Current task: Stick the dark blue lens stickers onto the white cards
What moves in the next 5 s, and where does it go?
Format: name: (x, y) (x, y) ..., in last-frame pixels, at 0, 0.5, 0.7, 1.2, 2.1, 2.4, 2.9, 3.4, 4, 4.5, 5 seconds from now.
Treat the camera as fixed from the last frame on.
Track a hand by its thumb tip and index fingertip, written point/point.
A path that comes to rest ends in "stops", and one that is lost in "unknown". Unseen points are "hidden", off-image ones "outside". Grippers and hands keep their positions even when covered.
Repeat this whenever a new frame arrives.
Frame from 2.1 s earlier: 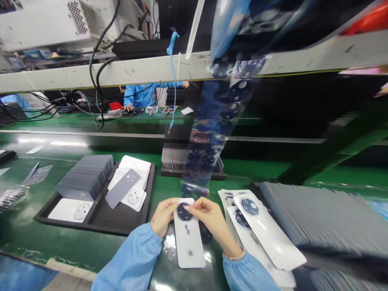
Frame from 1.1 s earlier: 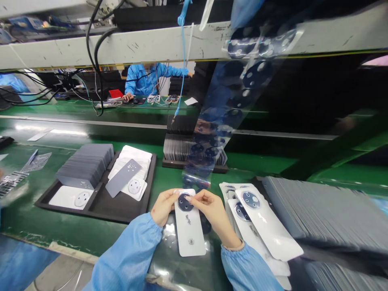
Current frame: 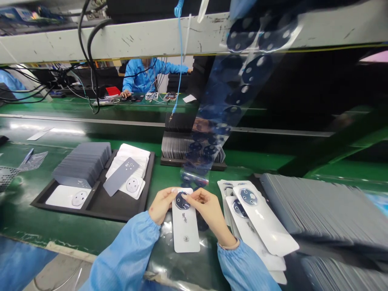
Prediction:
white phone-back card: (186, 222) (188, 216) (189, 217) (176, 214) (266, 219) (260, 216) stops
white card with gray reverse: (121, 176) (121, 176) (121, 176) (121, 176) (122, 174) (118, 173) (117, 173) (121, 175) (176, 203) (192, 222) (189, 217)
dark blue lens sticker: (182, 200) (183, 197) (184, 197) (173, 193) (224, 193) (243, 192) stops
dark blue lens sticker: hidden hidden hidden hidden (185, 215) (185, 215) (189, 209) (188, 212) (207, 196) (192, 195) (188, 197)
clear film strip of stickers: (212, 129) (212, 129) (212, 129) (212, 129) (212, 129) (208, 148) (207, 147) (207, 145) (211, 134) stops
left hand: (182, 189)/(187, 190) (185, 196)/(185, 186) (190, 203)/(186, 188) (179, 188)/(176, 188) (127, 173)/(110, 165) (124, 172)/(110, 166) (125, 174)/(108, 167) (115, 167)/(113, 166) (173, 185)/(167, 180) (188, 195)/(184, 196) (183, 193)/(181, 195)
right hand: (184, 195)/(191, 201) (184, 195)/(196, 181) (187, 190)/(188, 195) (178, 201)/(178, 187) (219, 204)/(224, 185) (179, 219)/(177, 196) (187, 208)/(185, 207) (184, 214)/(185, 216) (207, 194)/(206, 197) (193, 201)/(190, 197) (192, 210)/(187, 204)

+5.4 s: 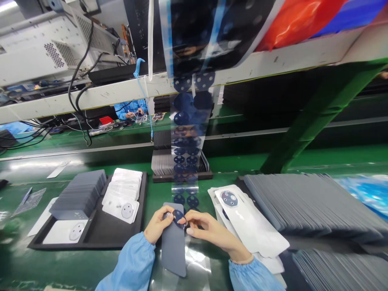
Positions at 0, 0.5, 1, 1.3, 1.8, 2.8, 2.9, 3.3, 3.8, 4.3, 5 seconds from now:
white card with gray reverse: (173, 242) (170, 251) (170, 250) (169, 241) (175, 246) (177, 240) (177, 239) (178, 240) (179, 241) stops
dark blue lens sticker: (179, 217) (181, 223) (181, 221) (177, 212) (189, 212) (179, 215) (178, 217) (175, 219) stops
left hand: (174, 213)/(175, 218) (178, 220)/(178, 223) (177, 217)/(177, 222) (172, 209)/(173, 214) (181, 222)/(181, 207) (167, 205)/(177, 199) (165, 205)/(178, 201) (162, 207)/(179, 202) (164, 206)/(182, 202) (163, 206)/(182, 203) (173, 211)/(181, 203)
right hand: (186, 230)/(179, 224) (186, 233)/(180, 230) (183, 226)/(190, 224) (188, 211)/(190, 212) (191, 207)/(192, 206) (183, 213)/(186, 214) (179, 215)/(184, 217) (177, 219)/(181, 220) stops

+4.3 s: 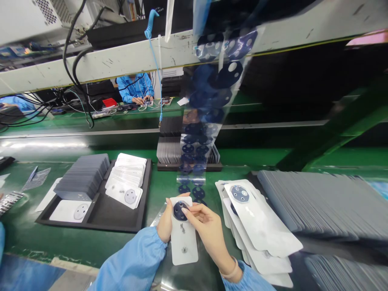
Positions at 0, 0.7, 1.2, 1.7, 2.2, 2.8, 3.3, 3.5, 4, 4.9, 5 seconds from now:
white card with gray reverse: (183, 231) (184, 233) (183, 229) (185, 232) (221, 205) (263, 218) stops
white phone-back card: (124, 194) (124, 194) (124, 194) (124, 194) (124, 194) (119, 195) (117, 195) (166, 211) (188, 226) stops
dark blue lens sticker: (181, 211) (180, 211) (177, 208) (181, 208) (207, 185) (244, 193) stops
dark blue lens sticker: (200, 221) (200, 221) (200, 221) (200, 221) (200, 221) (200, 221) (206, 230) (207, 218) (186, 204) stops
left hand: (168, 196)/(187, 193) (179, 202)/(186, 193) (177, 199)/(179, 187) (185, 204)/(185, 198) (142, 192)/(139, 177) (132, 193)/(130, 182) (101, 184)/(105, 184) (155, 185)/(155, 186) (182, 202)/(182, 194) (182, 205)/(183, 195) (183, 205)/(183, 195)
right hand: (183, 210)/(187, 213) (183, 210)/(185, 213) (184, 208)/(189, 189) (190, 201)/(190, 206) (227, 197)/(222, 187) (199, 225)/(195, 211) (204, 235)/(206, 232) (204, 224)/(213, 223) (185, 199)/(191, 202) stops

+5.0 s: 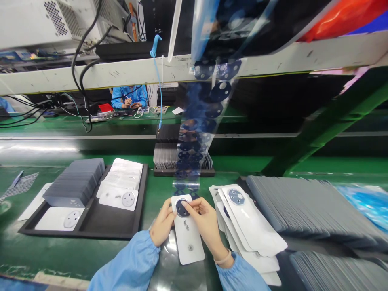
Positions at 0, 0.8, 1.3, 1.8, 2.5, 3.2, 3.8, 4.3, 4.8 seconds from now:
white phone-back card: (187, 230) (187, 231) (187, 230) (185, 231) (178, 230) (241, 212) (257, 219) stops
white phone-back card: (118, 198) (118, 198) (118, 198) (118, 198) (118, 198) (118, 198) (114, 193) (126, 196) (165, 227)
dark blue lens sticker: (182, 208) (182, 208) (182, 208) (181, 210) (175, 207) (232, 187) (241, 197) stops
dark blue lens sticker: hidden hidden hidden hidden hidden hidden hidden (184, 209) (189, 193)
clear film strip of stickers: (193, 145) (193, 145) (193, 145) (193, 145) (193, 145) (193, 145) (195, 156) (197, 152) (202, 143)
left hand: (180, 209)/(180, 199) (180, 209)/(179, 199) (180, 209)/(179, 199) (184, 212)/(177, 201) (174, 204)/(172, 199) (135, 194)/(134, 180) (125, 193)/(117, 182) (130, 187)/(127, 186) (169, 204)/(169, 206)
right hand: (184, 202)/(189, 207) (183, 203)/(189, 208) (182, 203)/(188, 209) (180, 204)/(197, 191) (176, 210)/(176, 198) (225, 200)/(239, 179) (175, 214)/(176, 192) (180, 208)/(176, 204) (197, 193)/(188, 195)

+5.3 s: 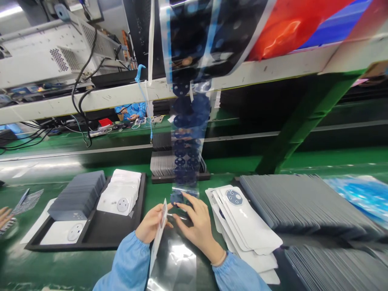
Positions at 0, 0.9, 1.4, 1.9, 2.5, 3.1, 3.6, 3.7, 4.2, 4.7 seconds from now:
white phone-back card: (159, 236) (182, 230) (180, 231) (180, 232) (181, 232) (184, 235) (185, 236) (186, 237) (187, 237) (182, 232)
left hand: (163, 214)/(165, 213) (177, 214)/(178, 207) (177, 216)/(181, 204) (177, 217)/(181, 205) (178, 217)/(181, 206) (179, 216)/(180, 207) (180, 217)/(180, 210) (180, 218)/(180, 210) (179, 217)/(180, 211) (174, 212)/(172, 216)
right hand: (179, 212)/(177, 203) (181, 209)/(182, 210) (180, 210)/(182, 211) (180, 210)/(181, 211) (180, 209)/(181, 212) (181, 209)/(183, 214) (182, 210)/(184, 215) (182, 209)/(185, 216) (182, 209)/(184, 215) (179, 212)/(185, 199)

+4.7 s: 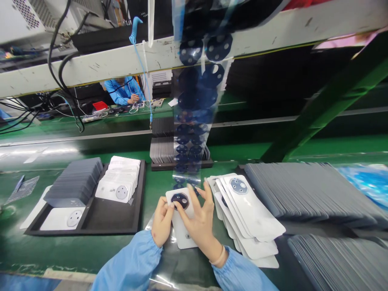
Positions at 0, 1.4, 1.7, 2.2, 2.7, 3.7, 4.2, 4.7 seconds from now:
white phone-back card: (183, 220) (180, 228) (182, 229) (183, 232) (174, 219) (260, 217) stops
white phone-back card: (113, 191) (113, 191) (113, 191) (113, 191) (113, 191) (112, 191) (103, 195) (169, 239)
dark blue lens sticker: (179, 201) (178, 212) (178, 213) (179, 213) (168, 203) (250, 201) stops
dark blue lens sticker: hidden hidden hidden hidden hidden (195, 205) (193, 194) (194, 198)
left hand: (175, 201)/(173, 204) (173, 202)/(173, 206) (174, 203)/(174, 207) (176, 204)/(177, 208) (168, 197)/(165, 196) (123, 190)/(115, 179) (98, 184)/(93, 188) (176, 199)/(180, 205)
right hand: (180, 201)/(187, 188) (175, 205)/(178, 195) (176, 207)/(178, 195) (179, 201)/(180, 195) (173, 210)/(183, 184) (191, 209)/(188, 196) (198, 196)/(195, 193) (197, 200)/(192, 196)

